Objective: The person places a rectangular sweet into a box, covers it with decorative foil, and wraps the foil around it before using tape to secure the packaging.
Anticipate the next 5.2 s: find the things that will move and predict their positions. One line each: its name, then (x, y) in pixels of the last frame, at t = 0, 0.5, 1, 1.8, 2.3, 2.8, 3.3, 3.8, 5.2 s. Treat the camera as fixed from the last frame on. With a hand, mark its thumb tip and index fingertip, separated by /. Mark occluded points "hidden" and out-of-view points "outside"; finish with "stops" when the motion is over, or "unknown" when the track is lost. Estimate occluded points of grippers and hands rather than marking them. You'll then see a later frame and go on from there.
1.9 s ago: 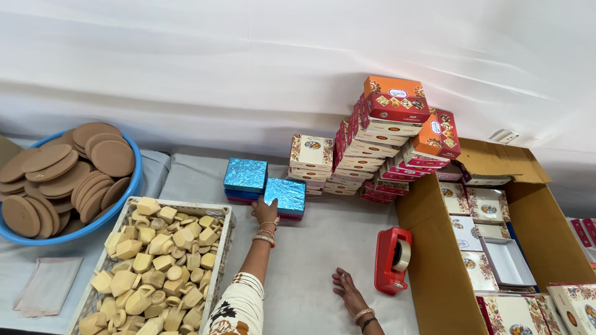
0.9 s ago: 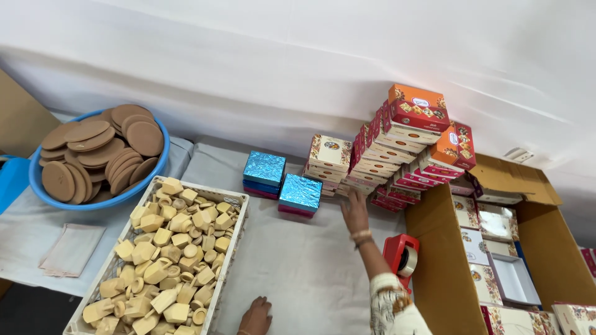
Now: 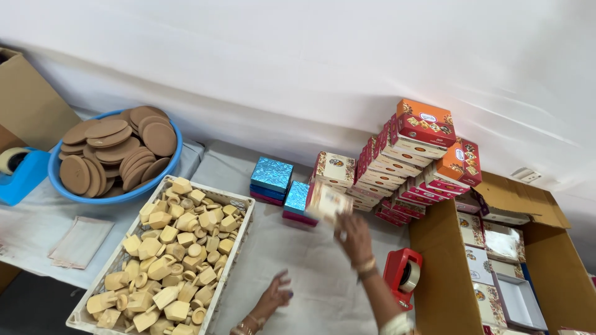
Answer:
cream floral box lid: (329, 203) (319, 285) (314, 277) (349, 260) (362, 263) stops
white box base tray: hidden (314, 287) (308, 283) (307, 261) (311, 255) stops
left hand: (292, 293)/(286, 272) (311, 292)/(312, 259) (308, 291)/(308, 254) (300, 261)/(294, 240) (281, 271)/(285, 262) (203, 256)/(191, 253) (202, 266)/(200, 255) (203, 271)/(207, 255) (317, 251)/(320, 242)
right hand: (337, 230)/(337, 213) (315, 314)/(323, 286) (309, 301)/(319, 270) (362, 259)/(349, 257) (372, 284)/(384, 277) (357, 299)/(358, 293) (349, 297)/(349, 291) (328, 284)/(327, 276) (322, 282)/(321, 279)

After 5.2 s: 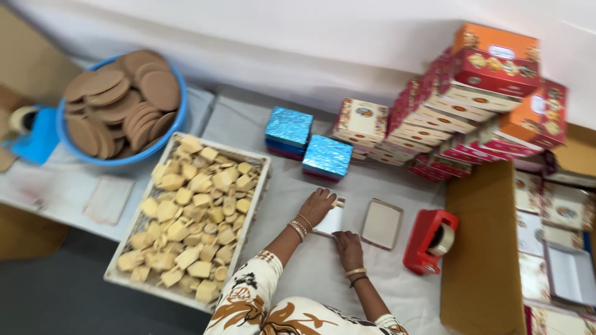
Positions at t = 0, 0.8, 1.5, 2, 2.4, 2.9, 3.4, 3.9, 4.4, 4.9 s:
small round wooden piece: hidden hidden hidden hidden hidden hidden hidden (299, 239) (320, 240) (326, 233)
left hand: (330, 207)/(334, 198) (228, 185)/(225, 165) (331, 221)/(318, 215) (311, 230)/(311, 216) (309, 231)/(312, 217) (289, 216)/(292, 208) (233, 207)/(230, 209) (291, 243)/(291, 235) (197, 164)/(194, 158) (262, 186)/(256, 181)
right hand: (335, 238)/(334, 235) (341, 240)/(340, 232) (327, 233)/(334, 218) (324, 231)/(324, 218) (325, 232)/(325, 222) (334, 224)/(333, 216) (335, 237)/(330, 232) (300, 229)/(291, 224) (319, 236)/(314, 231) (334, 231)/(326, 224)

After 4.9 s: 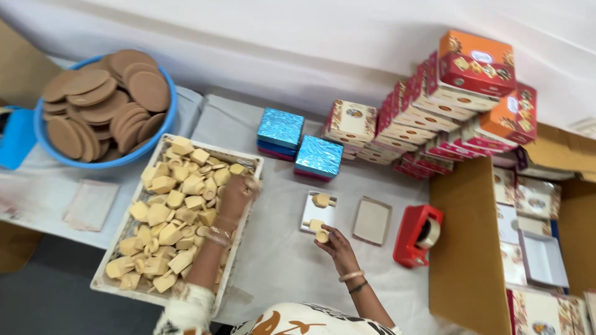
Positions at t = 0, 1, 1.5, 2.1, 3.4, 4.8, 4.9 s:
cream floral box lid: (372, 221) (372, 221) (372, 221) (372, 221) (365, 217) (321, 220) (322, 220)
small round wooden piece: (322, 236) (320, 231) (322, 213) (320, 216) (320, 216) hidden hidden
small wooden ring: (251, 184) (317, 231) hidden hidden hidden hidden hidden
left hand: (258, 190)/(252, 185) (318, 241)/(318, 224) (323, 219)/(320, 203) (316, 216)/(317, 210) (300, 210)/(301, 207) (316, 207)/(315, 192) (317, 209)/(315, 192)
right hand: (330, 234)/(322, 227) (325, 235)/(323, 229) (321, 213)/(325, 209) (322, 215)/(327, 213) (371, 238)/(371, 229) (328, 235)/(332, 232) (327, 235)/(332, 229)

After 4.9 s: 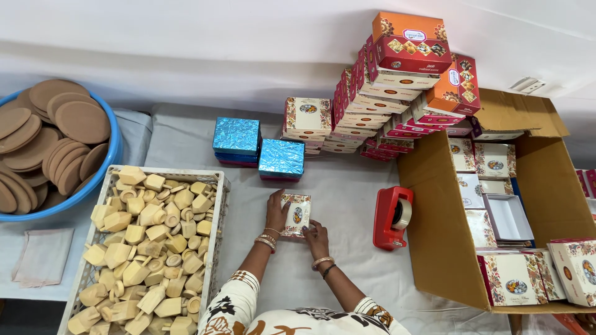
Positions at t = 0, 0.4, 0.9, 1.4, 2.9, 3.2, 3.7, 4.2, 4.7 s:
cream floral box lid: (296, 215) (296, 217) (285, 202) (293, 191) (275, 197) stops
magenta and silver foil sheet: hidden hidden hidden outside (347, 262) (329, 253) (312, 247) (291, 250) (299, 252)
left hand: (290, 204)/(285, 189) (288, 206)/(284, 191) (301, 217)/(287, 193) (303, 204)/(291, 178) (315, 249)/(318, 239) (310, 241)/(312, 232) (292, 239)/(294, 229) (268, 242)/(270, 232) (277, 240)/(279, 232)
right hand: (304, 228)/(309, 221) (303, 223)/(308, 209) (335, 242)/(337, 232) outside (403, 302)/(409, 297) outside outside outside outside

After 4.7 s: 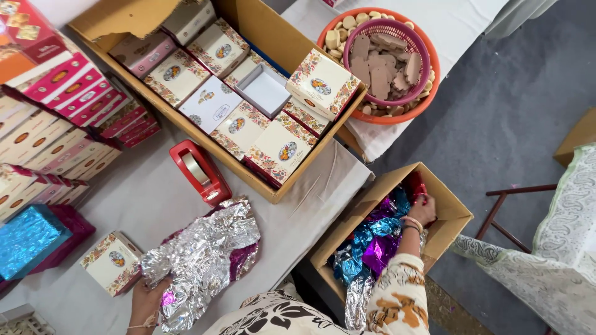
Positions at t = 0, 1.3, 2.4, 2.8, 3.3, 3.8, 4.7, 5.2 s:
magenta and silver foil sheet: (203, 261) (216, 276) (390, 205) (394, 204) (390, 207) (372, 219) stops
red and silver foil sheet: (416, 187) (161, 268) (122, 271) (125, 273) (125, 274) (121, 270) (121, 289) (134, 257)
left hand: (168, 277)/(165, 269) (184, 288)/(181, 265) (124, 284)/(113, 270) (136, 284)/(123, 270) (136, 283)/(127, 269) (136, 283)/(125, 267) (154, 271)/(136, 264) (116, 281)/(115, 279)
right hand: (420, 193)/(423, 193) (234, 272)/(224, 260) (366, 217)/(375, 214) (376, 208)/(391, 202) (353, 214)/(363, 206) (377, 212)/(387, 211) (146, 276)/(140, 266) (187, 214)/(194, 212)

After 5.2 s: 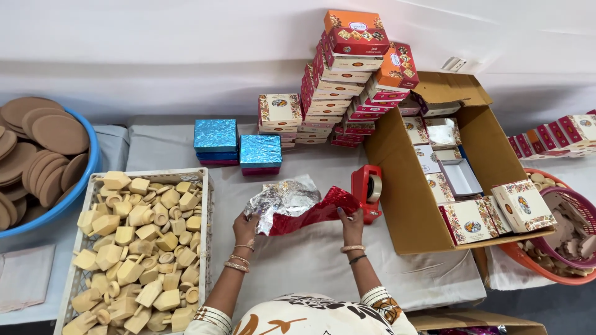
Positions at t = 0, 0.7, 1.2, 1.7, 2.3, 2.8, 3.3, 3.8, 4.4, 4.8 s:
red and silver foil sheet: (298, 207) (294, 227) (284, 210) (286, 215) stops
small crumpled red foil scrap: hidden hidden hidden outside outside outside outside outside (365, 230) (315, 233)
left hand: (258, 212)/(255, 210) (250, 233)/(238, 224) (308, 250)/(314, 230) (314, 249)/(325, 233) (309, 253)/(317, 236) (303, 256)/(311, 239) (306, 258)/(317, 240) (308, 257)/(319, 239) (341, 243)/(341, 213) (301, 227)/(304, 220)
right hand: (340, 208)/(342, 210) (348, 248)/(338, 236) (417, 301)/(419, 296) (439, 325)/(475, 334) outside outside outside outside (383, 239)/(387, 229) (330, 221)/(335, 211)

